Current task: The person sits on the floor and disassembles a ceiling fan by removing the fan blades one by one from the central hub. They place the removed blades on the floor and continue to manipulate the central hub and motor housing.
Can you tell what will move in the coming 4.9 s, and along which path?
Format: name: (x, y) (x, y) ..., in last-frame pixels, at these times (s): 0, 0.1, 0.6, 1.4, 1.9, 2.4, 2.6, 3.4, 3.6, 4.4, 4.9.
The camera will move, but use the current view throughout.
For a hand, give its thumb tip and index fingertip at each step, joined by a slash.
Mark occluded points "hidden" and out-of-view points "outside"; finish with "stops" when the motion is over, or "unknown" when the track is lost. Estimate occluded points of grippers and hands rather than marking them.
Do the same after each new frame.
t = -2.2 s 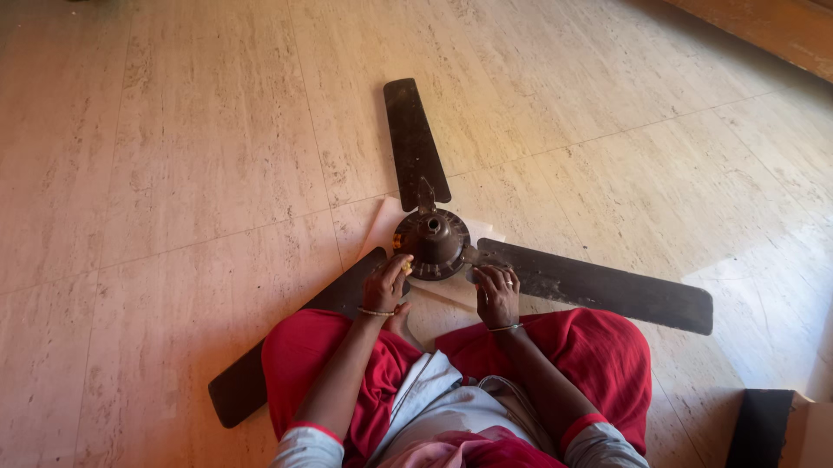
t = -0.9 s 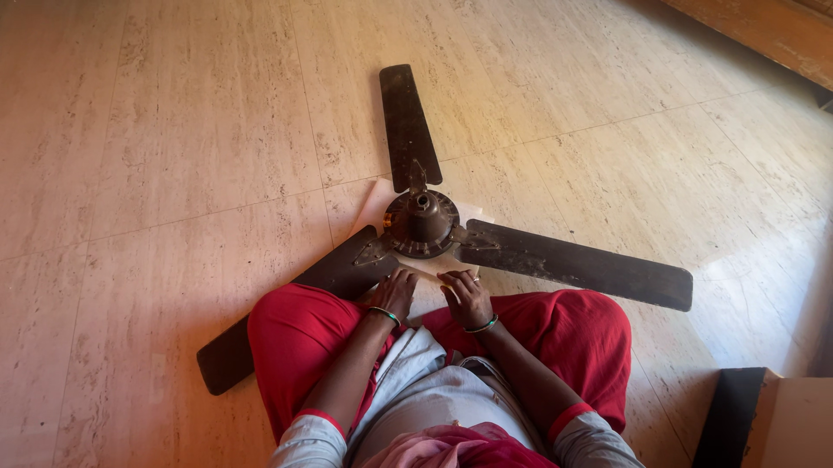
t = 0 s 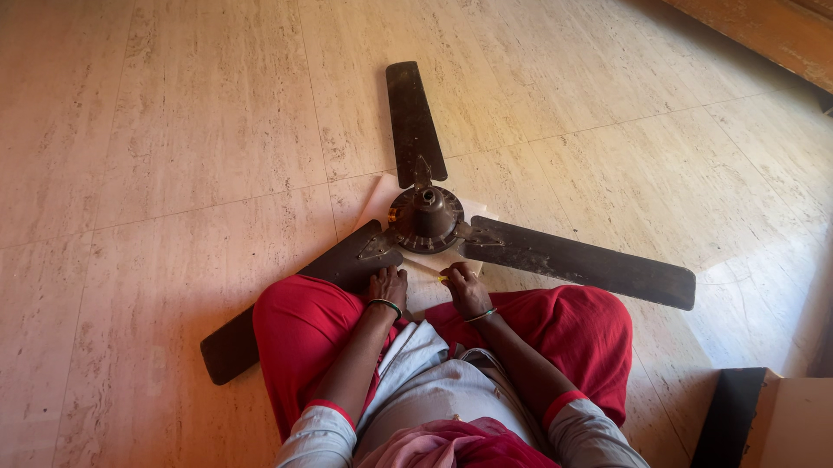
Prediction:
yellow-handled screwdriver: (441, 279) (439, 277) (458, 264) (457, 262) (460, 265) (484, 246) (477, 242) (465, 247) (467, 247) (467, 252) (475, 251)
dark brown cone-shaped fan canopy: (428, 205) (428, 205) (428, 205) (428, 205) (428, 205) (428, 205) (428, 205) (428, 205) (425, 203) (320, 216) (323, 228)
left hand: (401, 294)/(400, 274) (400, 295)/(399, 280) (403, 295)/(397, 279) (404, 297)/(397, 280) (405, 289)/(398, 275) (407, 284)/(404, 269) (408, 284)/(405, 265) (426, 238)/(410, 195) (432, 215)/(423, 190) (308, 215)/(304, 212) (317, 225)/(314, 220)
right hand: (442, 281)/(442, 272) (441, 281)/(440, 273) (460, 265)/(462, 251) (453, 271)/(455, 241) (459, 267)/(462, 256) (491, 251)/(494, 244) (485, 251)/(486, 239) (478, 251)/(473, 239) (480, 252)/(475, 239) (479, 259)/(477, 248) (482, 253)/(489, 245)

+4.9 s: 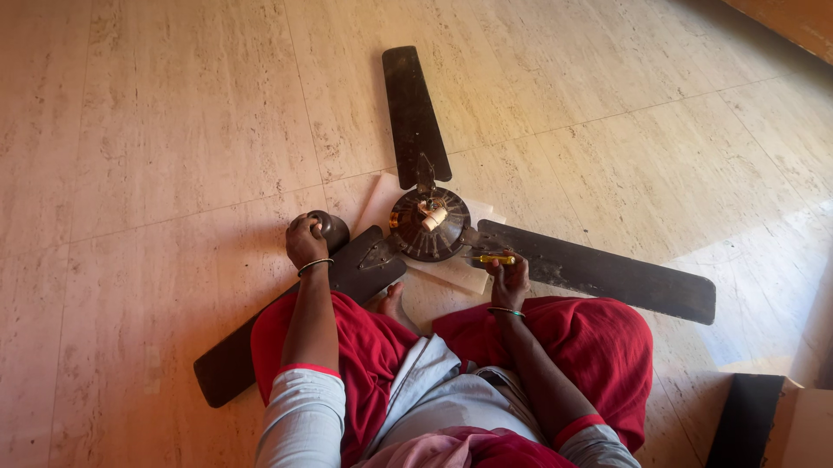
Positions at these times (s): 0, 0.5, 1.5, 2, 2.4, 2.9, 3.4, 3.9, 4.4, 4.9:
yellow-handled screwdriver: (489, 259) (488, 248) (470, 230) (472, 236) hidden hidden hidden hidden hidden hidden
left hand: (318, 227)/(315, 222) (347, 250)/(330, 228) (366, 302)/(365, 236) (375, 275)/(352, 244) (361, 255)/(352, 247) (365, 257)/(352, 246) stops
right hand: (497, 260)/(504, 252) (496, 245)/(505, 239) (471, 227)/(476, 222) (471, 232)/(479, 230) (465, 242)/(473, 242) (473, 245)/(469, 242) (471, 247)/(469, 241) (467, 249)/(467, 246) (463, 240)/(461, 227) (465, 243)/(460, 234)

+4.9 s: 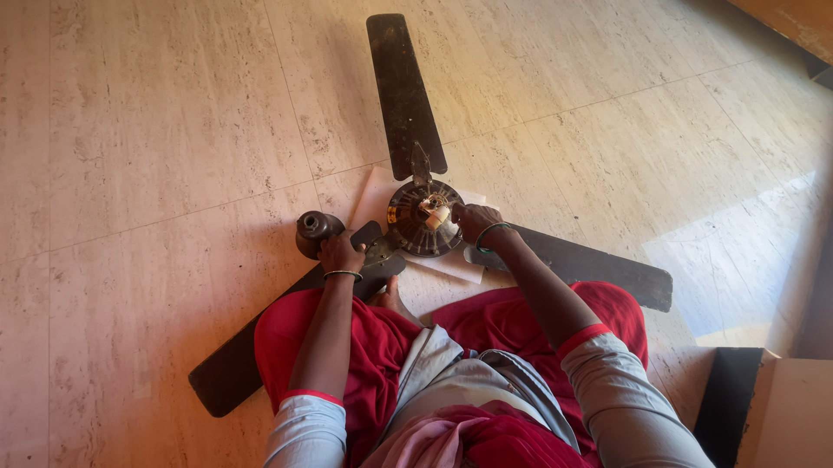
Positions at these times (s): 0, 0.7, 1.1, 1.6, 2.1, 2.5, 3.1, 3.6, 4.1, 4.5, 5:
left hand: (363, 248)/(351, 232) (392, 275)/(387, 228) (396, 268)/(396, 229) (394, 271)/(398, 231) (394, 269)/(398, 231) (394, 268)/(400, 231) (401, 271)/(399, 233) (408, 269)/(406, 242) (412, 281)/(406, 246) (409, 282)/(406, 247) (403, 280)/(404, 248)
right hand: (463, 228)/(458, 219) (460, 230)/(454, 221) (448, 219)/(453, 201) (451, 230)/(463, 209) (470, 220)/(470, 201) (463, 223)/(470, 216) (457, 227)/(458, 218) (461, 218)/(458, 212) (471, 216)/(469, 208) (465, 219)/(466, 215) (472, 215)/(475, 208)

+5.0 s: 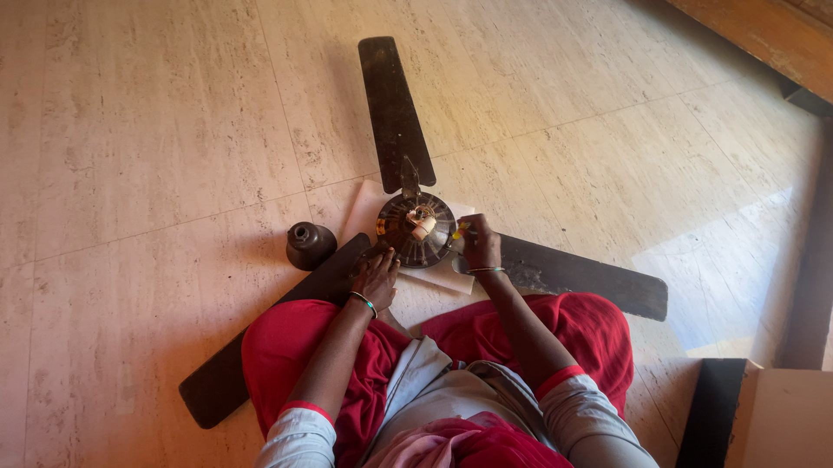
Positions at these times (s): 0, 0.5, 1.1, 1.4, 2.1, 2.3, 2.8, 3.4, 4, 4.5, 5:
yellow-handled screwdriver: (458, 233) (455, 220) (454, 222) (462, 226) (465, 224) (460, 231) (461, 228) (478, 232) (470, 235) stops
left hand: (394, 292)/(396, 260) (395, 293)/(395, 259) (394, 293)/(394, 258) (403, 283)/(396, 241) (418, 232)/(410, 223) (417, 231)/(410, 223) (418, 238)/(413, 229) (363, 309)/(354, 250) (362, 296)/(364, 242) (362, 291)/(364, 241) (361, 289)/(364, 241)
right hand: (462, 228)/(464, 220) (467, 221)/(470, 212) (466, 222)/(467, 217) (477, 225)/(478, 220) (485, 222)/(484, 217) (479, 225)/(478, 222) (478, 223)/(475, 218) (488, 231)/(497, 222) (473, 227)/(491, 229) (473, 226)/(491, 228) (476, 234)/(474, 225)

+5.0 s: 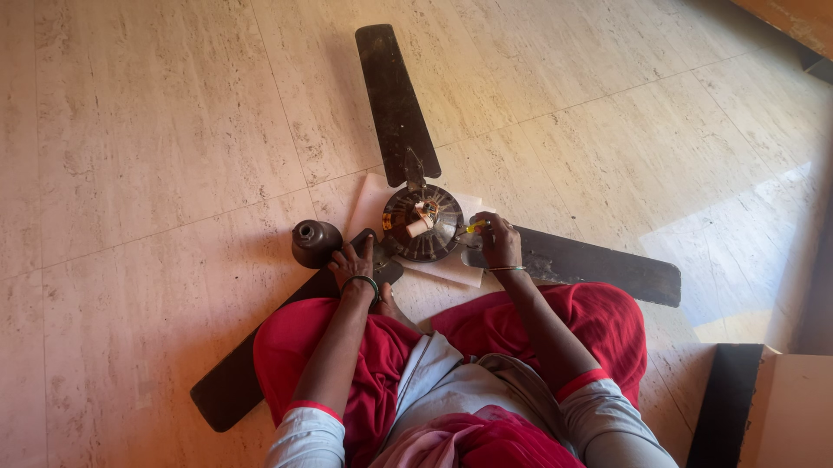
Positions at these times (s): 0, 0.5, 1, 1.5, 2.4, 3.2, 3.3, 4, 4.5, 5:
left hand: (365, 283)/(367, 234) (366, 282)/(366, 234) (365, 283)/(366, 234) (365, 282)/(365, 235) (365, 284)/(364, 234) (364, 282)/(364, 232) (363, 281)/(363, 232) (370, 268)/(344, 242) (369, 281)/(343, 241) (368, 277)/(343, 245)
right hand: (480, 226)/(478, 216) (478, 228)/(476, 217) (479, 229)/(475, 218) (477, 229)/(473, 218) (466, 218)/(466, 201) (469, 217)/(466, 206) (470, 217)/(463, 207) (471, 222)/(467, 217) (475, 215)/(473, 202) (460, 223)/(456, 219)

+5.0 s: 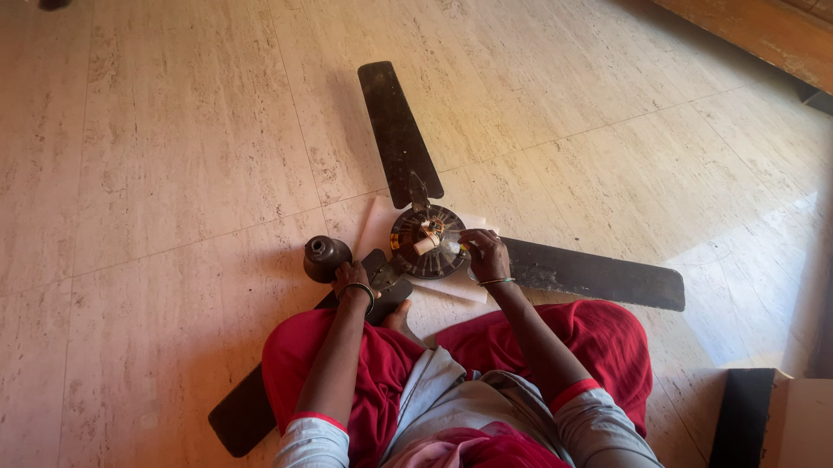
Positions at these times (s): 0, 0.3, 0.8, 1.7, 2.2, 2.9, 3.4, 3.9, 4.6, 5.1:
yellow-handled screwdriver: (465, 246) (467, 243) (482, 237) hidden hidden (484, 226) (480, 232) stops
right hand: (466, 243)/(463, 239) (472, 243)/(468, 232) (491, 225)/(489, 215) (466, 254)/(460, 253) (466, 286)/(461, 282) (486, 218)/(488, 206) (485, 227)/(486, 213) (483, 227)/(482, 210) (487, 231)/(479, 214) (482, 226)/(477, 218)

